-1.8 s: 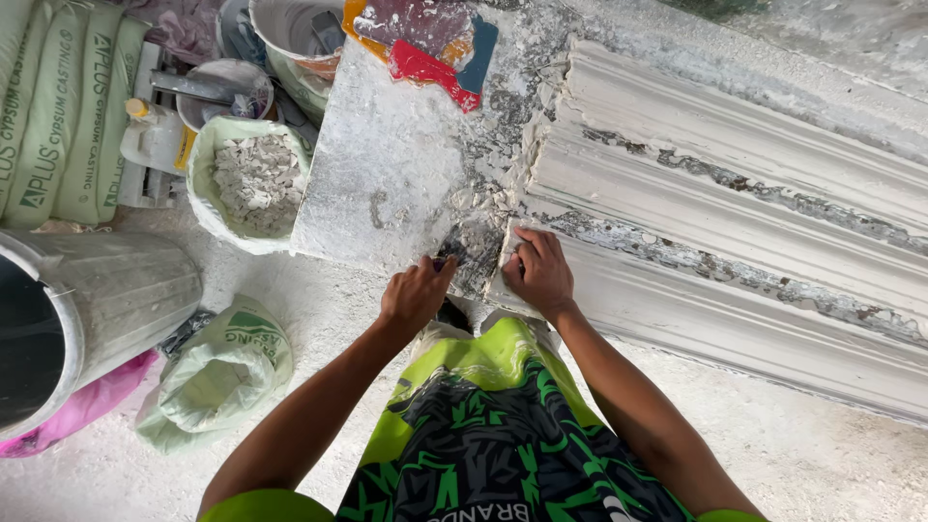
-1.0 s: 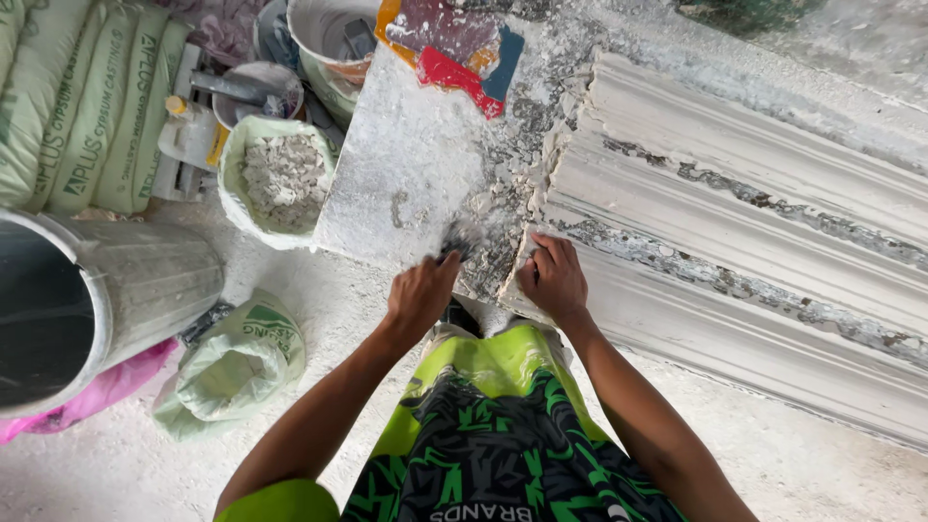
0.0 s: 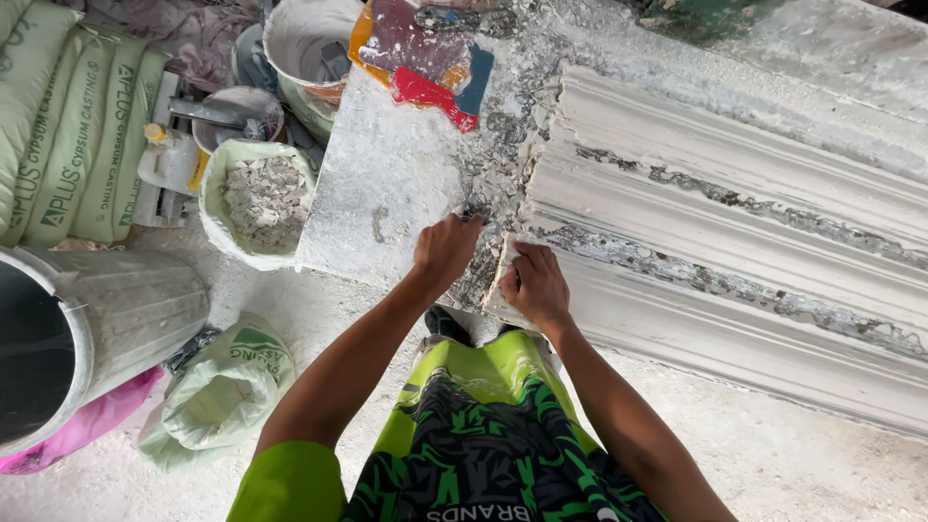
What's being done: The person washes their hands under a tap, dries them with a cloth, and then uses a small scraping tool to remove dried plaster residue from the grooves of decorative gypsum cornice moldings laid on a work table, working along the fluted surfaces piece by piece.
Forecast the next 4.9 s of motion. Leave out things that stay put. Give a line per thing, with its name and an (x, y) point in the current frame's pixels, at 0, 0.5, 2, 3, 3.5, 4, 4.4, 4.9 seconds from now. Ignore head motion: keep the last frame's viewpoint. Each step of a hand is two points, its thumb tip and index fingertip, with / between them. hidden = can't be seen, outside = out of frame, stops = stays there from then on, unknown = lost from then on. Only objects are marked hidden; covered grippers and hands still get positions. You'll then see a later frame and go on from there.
small metal scraper with purple handle: (470, 219) (326, 188) (407, 243) (483, 217) (507, 224) (516, 222) (521, 214) (522, 214)
left hand: (479, 227)/(478, 221) (343, 209)/(326, 188) (403, 246)/(385, 219) (490, 252)/(477, 231) (495, 264)/(491, 235) (502, 260)/(500, 235) (516, 241)/(511, 239) (514, 249)/(506, 226)
right hand: (510, 268)/(514, 262) (516, 266)/(519, 263) (518, 258)/(524, 261) (617, 214)/(615, 203) (553, 198)/(553, 172) (544, 212)/(548, 180) (550, 197)/(551, 167) (551, 168)/(520, 159)

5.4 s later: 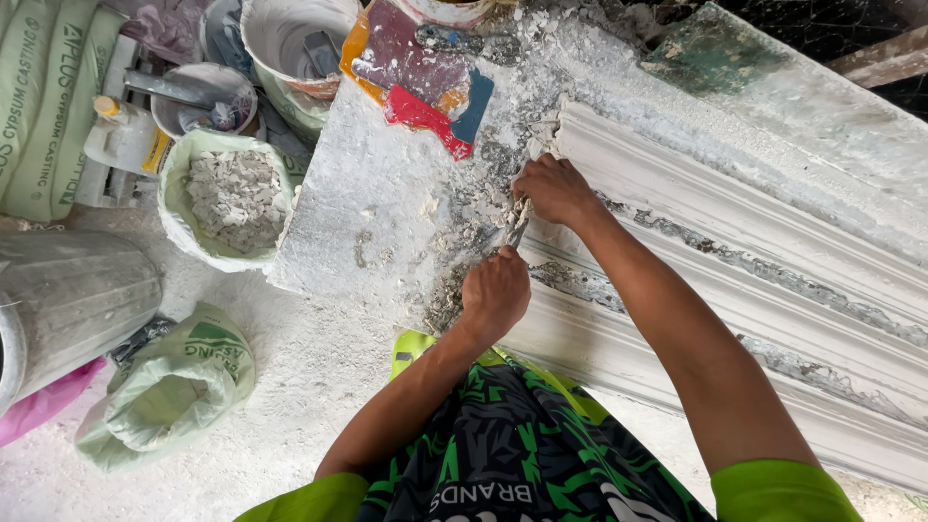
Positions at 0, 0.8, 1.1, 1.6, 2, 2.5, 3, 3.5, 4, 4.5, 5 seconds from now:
small metal scraper with purple handle: (515, 232) (486, 242) (502, 242) (500, 243) (502, 241) (512, 218) (498, 228) (483, 239) (479, 233) (499, 202) (470, 202)
left hand: (511, 274)/(501, 252) (480, 270)/(474, 252) (479, 278)/(481, 254) (475, 280)/(478, 252) (479, 273)/(478, 260) (493, 241)/(491, 236) (530, 207)/(522, 211) (463, 261)/(461, 233) (467, 264)/(471, 245) (491, 219)/(492, 208) (463, 231)/(472, 210)
right hand: (542, 195)/(516, 203) (536, 229)/(539, 224) (537, 236)/(540, 227) (539, 238)/(540, 229) (534, 239)/(538, 230) (536, 235)/(542, 227) (533, 238)/(536, 226) (550, 250)/(553, 231) (550, 269)/(549, 255) (551, 276)/(551, 263) (552, 231)/(552, 215)

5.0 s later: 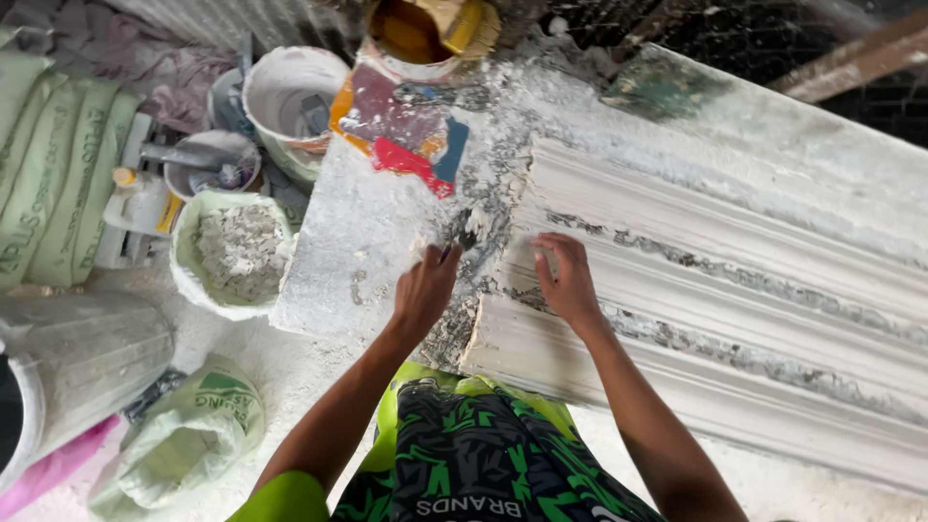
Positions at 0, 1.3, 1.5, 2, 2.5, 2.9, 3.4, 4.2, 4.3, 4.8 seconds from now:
small metal scraper with purple handle: (457, 236) (312, 260) (358, 282) (342, 301) (484, 293) (587, 339) (588, 288) (488, 231) (505, 220) (514, 216)
left hand: (452, 263)/(459, 243) (319, 267)/(328, 257) (352, 294)/(370, 284) (366, 330)/(338, 314) (495, 314)/(487, 312) (568, 350)/(554, 331) (589, 312)/(565, 283) (497, 248)/(491, 237) (497, 249)/(491, 231) (499, 254)/(495, 221)
right hand: (536, 257)/(535, 242) (431, 131)/(428, 100) (463, 188)/(461, 163) (542, 307)/(540, 287) (569, 347)/(573, 323) (598, 366)/(590, 326) (602, 314)/(600, 282) (550, 197)/(541, 176) (531, 179)/(523, 172) (498, 194)/(518, 191)

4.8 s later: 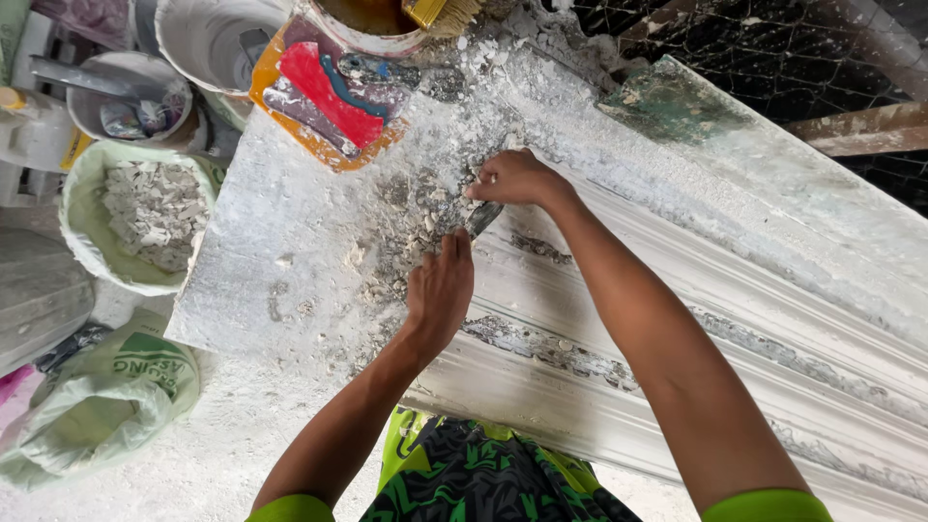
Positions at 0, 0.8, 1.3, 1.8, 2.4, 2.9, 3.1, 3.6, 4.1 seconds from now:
small metal scraper with purple handle: (477, 225) (478, 216) (488, 205) (487, 202) (482, 196) (502, 167) (510, 156) (475, 222) (483, 199)
left hand: (455, 267)/(455, 228) (450, 245)/(450, 242) (477, 241)/(467, 239) (468, 234)/(461, 229) (459, 222)/(457, 217) (510, 187)/(501, 178) (505, 125)/(498, 119) (463, 253)/(455, 241) (461, 220)/(463, 222)
right hand: (464, 195)/(488, 190) (515, 198)/(529, 194) (516, 182)/(525, 183) (521, 184)/(528, 177) (529, 191)/(533, 185) (520, 200)/(528, 197) (523, 198)/(531, 194) stops

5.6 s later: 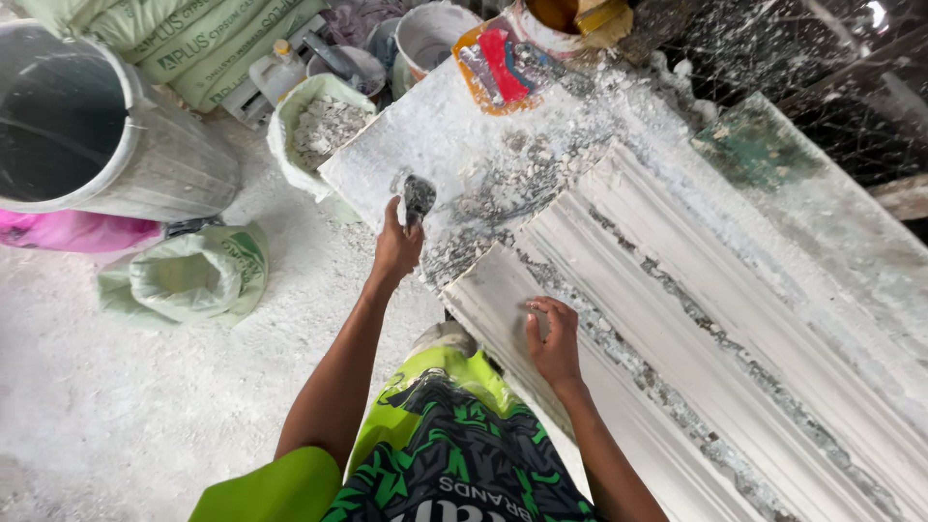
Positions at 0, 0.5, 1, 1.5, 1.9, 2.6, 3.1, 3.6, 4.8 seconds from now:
small metal scraper with purple handle: (415, 206) (347, 157) (340, 199) (388, 112) (385, 129) (443, 225) (499, 295) (589, 362) (498, 243)
left hand: (420, 215)/(397, 186) (352, 174)/(338, 152) (341, 204)/(344, 203) (392, 108)/(391, 110) (384, 118)/(400, 121) (417, 240)/(432, 220) (485, 311)/(491, 295) (557, 357)/(576, 334) (482, 247)/(477, 217)
right hand: (529, 320)/(530, 308) (493, 324)/(498, 312) (436, 272)/(438, 264) (451, 278)/(455, 268) (458, 313)/(468, 306) (454, 343)/(457, 343) (490, 329)/(508, 314) (589, 377)/(593, 357) (501, 259)/(504, 235)

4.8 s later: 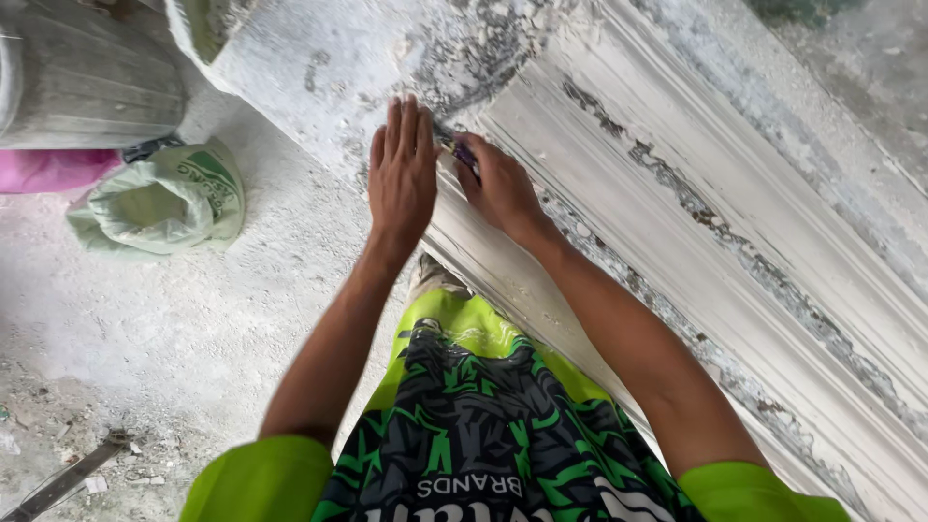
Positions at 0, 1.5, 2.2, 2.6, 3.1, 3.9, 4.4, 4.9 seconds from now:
small metal scraper with purple handle: (452, 142) (264, 118) (507, 186) (611, 283) (629, 300) (686, 343) (633, 304) (649, 314)
left hand: (435, 148)/(423, 111) (285, 142)/(274, 127) (471, 161)/(505, 166) (590, 254)/(598, 255) (617, 278)/(615, 274) (671, 312)/(682, 320) (605, 275)/(637, 287) (637, 287)/(652, 297)
right hand: (458, 162)/(458, 131) (531, 332)/(536, 316) (588, 390)/(623, 390) (581, 368)/(620, 375) (580, 363)/(616, 376) (608, 398)/(630, 388) (655, 433)/(702, 443) (660, 430)/(699, 443)

